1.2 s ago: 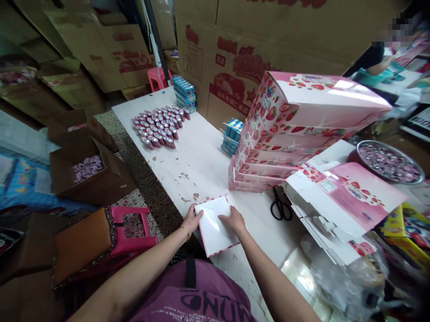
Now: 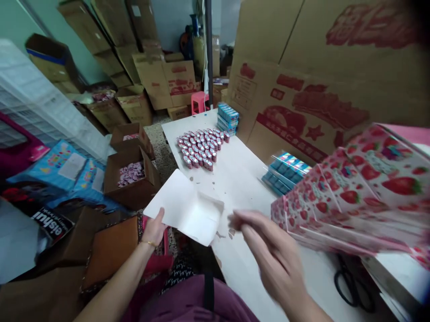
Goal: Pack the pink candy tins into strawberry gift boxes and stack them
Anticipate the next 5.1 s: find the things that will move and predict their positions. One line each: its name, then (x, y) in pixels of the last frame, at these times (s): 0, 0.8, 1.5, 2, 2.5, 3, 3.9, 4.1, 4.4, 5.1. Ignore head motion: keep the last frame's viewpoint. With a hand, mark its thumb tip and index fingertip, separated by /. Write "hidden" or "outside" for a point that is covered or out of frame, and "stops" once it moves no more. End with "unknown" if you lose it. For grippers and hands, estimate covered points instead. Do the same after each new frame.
pink strawberry gift box: (191, 213) (164, 174) (166, 170) (177, 162) (179, 158) (182, 157) stops
pair of pink candy tins: hidden (188, 157) (189, 162) (214, 174) (187, 164) (192, 162) stops
pink oval candy tin: hidden hidden (194, 153) (219, 169) (215, 166) (219, 177) (208, 168) (210, 162) (190, 174) (198, 176)
pink oval candy tin: hidden (205, 160) (205, 160) (205, 160) (205, 160) (205, 160) (210, 168) (212, 161) (191, 172) (196, 171)
left hand: (165, 207)/(166, 201) (143, 164)/(144, 167) (145, 164)/(148, 168) (163, 152)/(166, 156) (171, 146)/(175, 148) stops
right hand: (233, 220)/(226, 209) (183, 158)/(191, 152) (184, 166)/(188, 158) (213, 178)/(214, 171) (191, 170)/(184, 162) (224, 185)/(226, 177) (209, 171)/(213, 162) (209, 167)/(212, 157) (195, 179)/(186, 168) (206, 154)/(210, 148)

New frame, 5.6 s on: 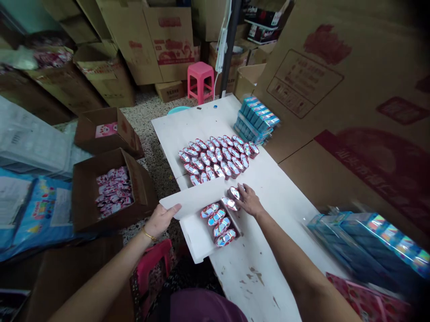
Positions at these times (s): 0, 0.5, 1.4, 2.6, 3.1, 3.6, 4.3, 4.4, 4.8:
pink strawberry gift box: (204, 223) (198, 223) (202, 222) hidden (214, 222) (215, 223) (218, 225) (218, 223) (224, 231)
pair of pink candy tins: (234, 194) (219, 226) (187, 223) (200, 219) stops
pair of pink candy tins: hidden hidden (227, 168) (256, 189) (270, 222) (206, 239) stops
right hand: (236, 198)/(237, 184) (226, 233)/(218, 207) (199, 239)/(187, 228) (252, 197)/(253, 186) (264, 226)/(275, 208) (207, 255)/(196, 233) (234, 225)/(235, 212) (244, 232)/(243, 222) (245, 251)/(246, 238)

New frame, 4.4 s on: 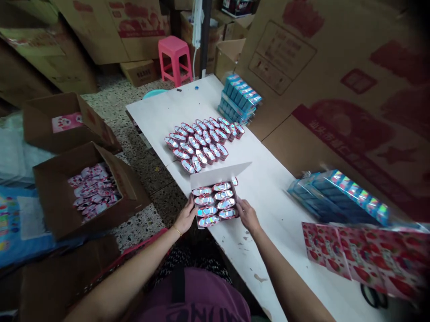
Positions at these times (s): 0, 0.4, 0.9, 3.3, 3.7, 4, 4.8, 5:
pink strawberry gift box: (215, 200) (222, 206) (227, 206) (217, 226) (218, 228) (222, 218) (228, 205) (229, 204)
left hand: (197, 207)/(195, 194) (205, 199)/(207, 187) (218, 204)/(219, 196) unknown
right hand: (240, 203)/(238, 195) (242, 219)/(241, 208) (248, 218)/(245, 212) (213, 205)/(212, 190) (215, 229)/(217, 203) (222, 241)/(221, 216) (245, 222)/(244, 223) (245, 219)/(244, 221)

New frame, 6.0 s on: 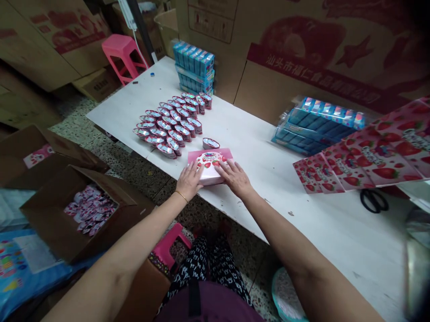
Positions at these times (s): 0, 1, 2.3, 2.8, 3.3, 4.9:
left hand: (202, 185)/(204, 165) (205, 183)/(202, 165) (208, 169)/(203, 161) unknown
right hand: (225, 180)/(215, 167) (218, 182)/(213, 167) (247, 168)/(249, 154) unknown

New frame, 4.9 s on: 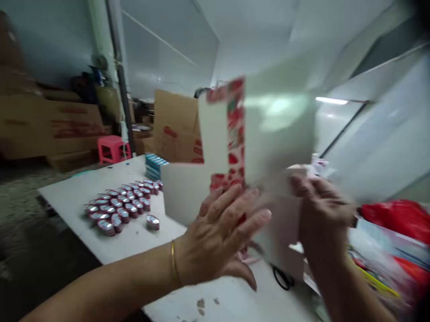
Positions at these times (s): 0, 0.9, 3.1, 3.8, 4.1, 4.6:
pink strawberry gift box blank: (242, 161) (159, 224) (166, 214) (163, 255) (159, 267) (168, 265)
left hand: (258, 286)/(266, 216) (116, 203)/(127, 199) (125, 230)/(131, 219) (129, 260)/(128, 258) (130, 274)/(132, 273) (138, 260)/(141, 245)
right hand: (303, 179)/(297, 183) (192, 201)/(208, 196) outside (160, 234)/(165, 223) (159, 249)/(160, 241) (167, 255)/(165, 256)

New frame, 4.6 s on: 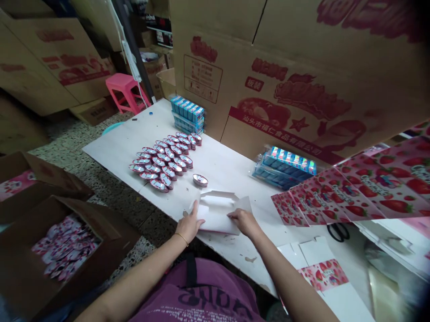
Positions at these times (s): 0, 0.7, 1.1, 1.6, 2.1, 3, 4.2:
pink strawberry gift box blank: (218, 213) (217, 210) (217, 208) (220, 213) (221, 212) (219, 214) (171, 214)
left hand: (202, 221)/(199, 207) (217, 234)/(223, 211) (216, 232)/(223, 215) (218, 236)/(228, 214) (218, 215)/(221, 204) unknown
right hand: (231, 220)/(227, 218) (257, 214)/(260, 201) (228, 205)/(233, 192) (233, 207)/(236, 196) (233, 204)/(236, 199) (227, 227)/(231, 204) (196, 231)/(189, 230)

